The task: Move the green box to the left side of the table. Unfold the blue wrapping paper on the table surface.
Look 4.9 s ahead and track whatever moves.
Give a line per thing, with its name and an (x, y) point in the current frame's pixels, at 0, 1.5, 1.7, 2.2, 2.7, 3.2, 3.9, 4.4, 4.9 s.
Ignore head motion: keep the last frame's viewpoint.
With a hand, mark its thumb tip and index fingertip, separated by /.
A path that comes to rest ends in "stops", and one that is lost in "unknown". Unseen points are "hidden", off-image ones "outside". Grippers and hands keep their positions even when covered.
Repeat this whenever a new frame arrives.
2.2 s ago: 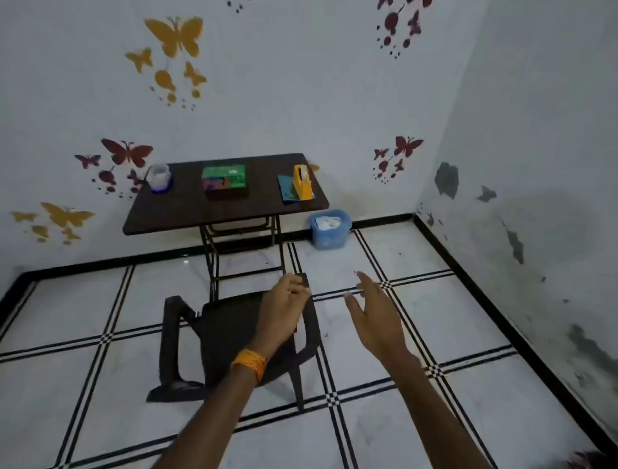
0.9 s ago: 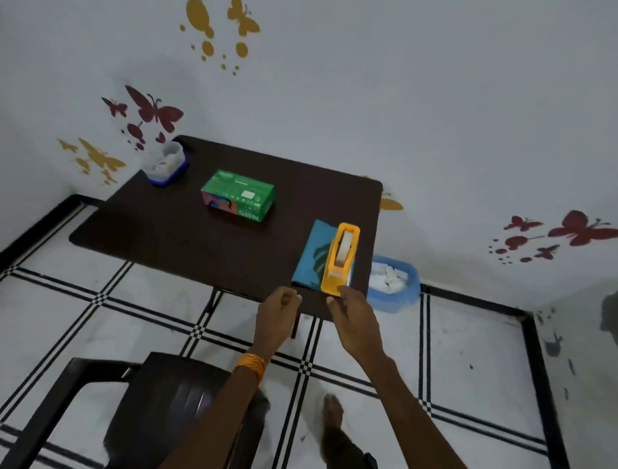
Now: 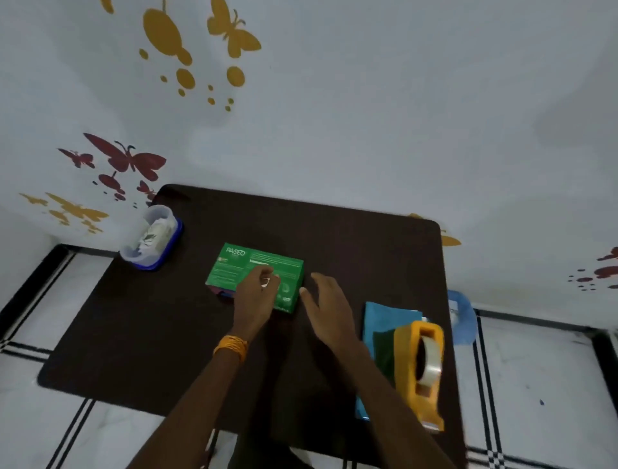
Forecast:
green tissue box: (255, 277) (259, 261) (255, 265) (223, 321) (131, 333) (106, 329) (100, 344) stops
blue foil wrapping paper: (384, 348) (384, 348) (384, 348) (384, 348) (384, 348) (384, 348) (384, 348) (388, 366) (358, 337)
yellow tape dispenser: (421, 372) (421, 372) (421, 372) (421, 372) (421, 372) (421, 372) (421, 372) (413, 370) (384, 363)
left hand: (276, 276)/(274, 270) (252, 270)/(244, 242) (246, 272)/(243, 241) (205, 323)/(198, 304) (102, 338)/(108, 324) (75, 339)/(86, 321) (277, 387)/(279, 370) (381, 395)/(375, 378) (330, 363)/(334, 354)
right hand: (304, 287)/(313, 273) (261, 268)/(281, 251) (253, 274)/(277, 251) (231, 326)/(257, 309) (124, 334)/(156, 305) (106, 324)/(117, 305) (276, 391)/(293, 372) (388, 411)/(447, 418) (366, 396)/(393, 408)

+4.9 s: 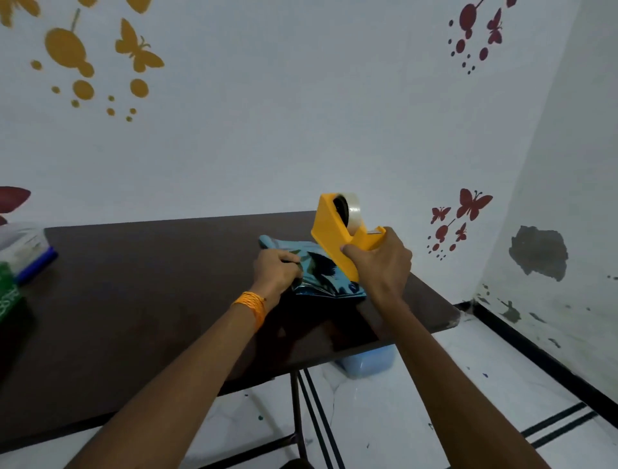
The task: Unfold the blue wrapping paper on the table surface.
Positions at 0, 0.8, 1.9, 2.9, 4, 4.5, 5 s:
blue foil wrapping paper: (314, 271) (250, 282) (203, 275) (186, 304) (186, 302) (189, 290) (159, 381)
yellow tape dispenser: (346, 234) (336, 258) stops
left hand: (299, 275)/(300, 263) (237, 302)/(221, 275) (220, 266)/(210, 253) (140, 289)/(136, 285) (209, 250)/(215, 246) (202, 259)/(191, 247) (250, 328)/(233, 318)
right hand: (346, 244)/(371, 237) (327, 274)/(360, 260) (195, 252)/(225, 238) (259, 278)/(273, 276) (245, 254)/(249, 259) (260, 249)/(255, 238) (238, 316)/(245, 301)

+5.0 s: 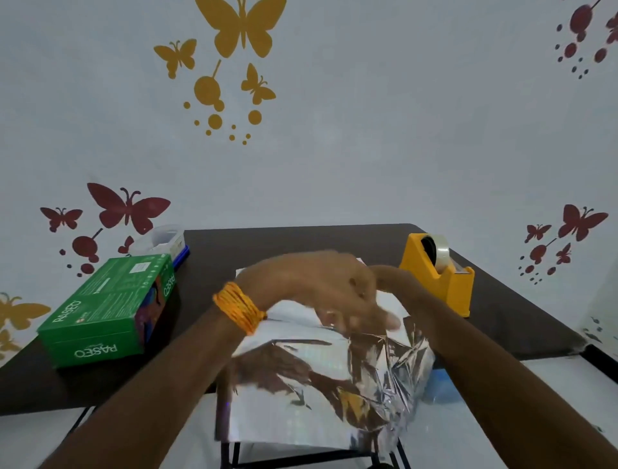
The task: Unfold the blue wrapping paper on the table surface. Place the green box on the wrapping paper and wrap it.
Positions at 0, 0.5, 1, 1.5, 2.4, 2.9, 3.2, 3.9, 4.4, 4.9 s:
green tissue box: (111, 308) (111, 308) (111, 308) (111, 308) (151, 288) (276, 251) (295, 259) (291, 264) (293, 264) (293, 269)
blue foil wrapping paper: (323, 353) (316, 319) (297, 297) (286, 307) (286, 307) (286, 307) (286, 307) (293, 323) (294, 320) (292, 317)
left hand: (395, 319)/(370, 311) (306, 297)/(291, 284) (294, 279)/(280, 261) (287, 286)/(271, 269) (161, 296)/(133, 277) (254, 258)/(239, 239) (275, 261)/(258, 238) (271, 281)/(252, 246) (272, 283)/(254, 247) (276, 252)/(259, 243)
right hand: (339, 316)/(343, 304) (313, 283)/(327, 262) (311, 282)/(319, 267) (311, 283)/(317, 269) (172, 252)/(203, 245) (308, 229)/(320, 238) (328, 245)/(335, 255) (329, 240)/(331, 245) (325, 245)/(328, 249) (344, 245)/(336, 236)

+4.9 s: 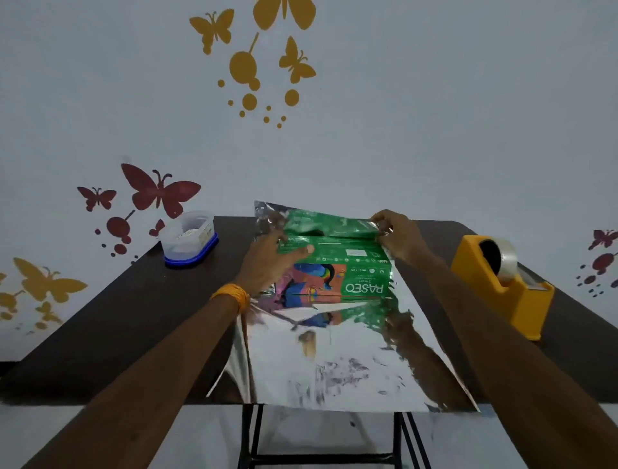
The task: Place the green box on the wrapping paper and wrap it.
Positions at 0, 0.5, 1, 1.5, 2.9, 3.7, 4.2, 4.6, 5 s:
green tissue box: (330, 269) (335, 273) (329, 276) (335, 287) (338, 287) (334, 284) (330, 284) stops
blue foil wrapping paper: (333, 329) (338, 333) (336, 345) (343, 351) (343, 338) (338, 326) (336, 328) stops
left hand: (313, 250)/(293, 237) (322, 282)/(318, 244) (320, 284)/(311, 252) (329, 286)/(323, 264) (324, 285)/(321, 265) (318, 276)/(322, 257) (270, 287)/(263, 266) (276, 291)/(278, 243) (255, 269)/(251, 255)
right hand: (386, 244)/(377, 233) (382, 250)/(376, 252) (345, 277)/(344, 260) (348, 284)/(349, 260) (359, 274)/(355, 264) (355, 268)/(355, 267) (355, 271)/(354, 262) stops

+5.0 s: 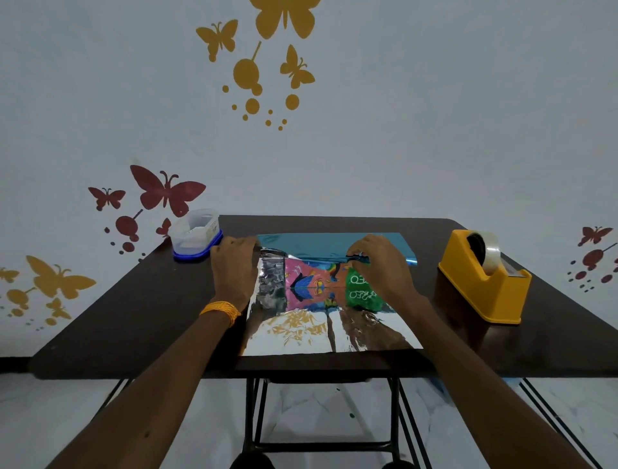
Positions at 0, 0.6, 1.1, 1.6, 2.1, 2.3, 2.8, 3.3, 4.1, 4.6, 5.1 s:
green tissue box: (326, 274) (326, 276) (343, 278) (344, 273) (342, 272) (340, 273) (337, 274) (332, 272) (343, 267) (341, 268) (328, 270)
left hand: (260, 260)/(256, 248) (293, 284)/(296, 248) (332, 271)/(337, 248) (344, 260)/(342, 246) (344, 264)/(346, 243) (344, 264)/(346, 245) (336, 265)/(345, 251) (320, 259)/(318, 245) (329, 256)/(327, 243) (326, 262)/(324, 242) (313, 251)/(311, 250)
right hand: (352, 262)/(350, 253) (358, 266)/(350, 257) (365, 272)/(357, 270) (387, 245)/(387, 261) (378, 251)/(377, 261) (375, 253)/(374, 261) (372, 243)/(373, 233) (356, 264)/(350, 251) (324, 296)/(331, 291) (336, 283)/(332, 280) (346, 253)/(345, 248)

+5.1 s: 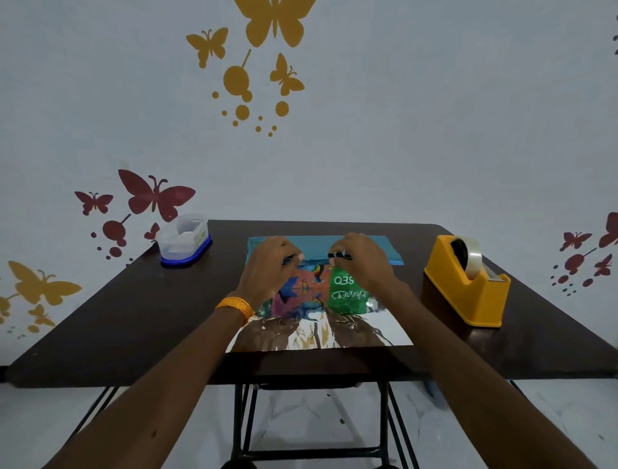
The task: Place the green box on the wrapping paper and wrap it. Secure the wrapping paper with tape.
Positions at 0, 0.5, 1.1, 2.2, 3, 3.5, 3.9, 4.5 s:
left hand: (300, 256)/(299, 255) (285, 266)/(287, 251) (223, 272)/(230, 254) (271, 246)/(252, 257) (488, 302)/(463, 272) (489, 299)/(469, 281) (489, 300)/(468, 286) (492, 298)/(473, 285)
right hand: (333, 258)/(332, 253) (337, 265)/(333, 253) (340, 265)/(335, 251) (392, 252)/(400, 257) (495, 261)/(510, 279) (476, 268)/(484, 272) (489, 264)/(494, 274) (491, 290)/(491, 300)

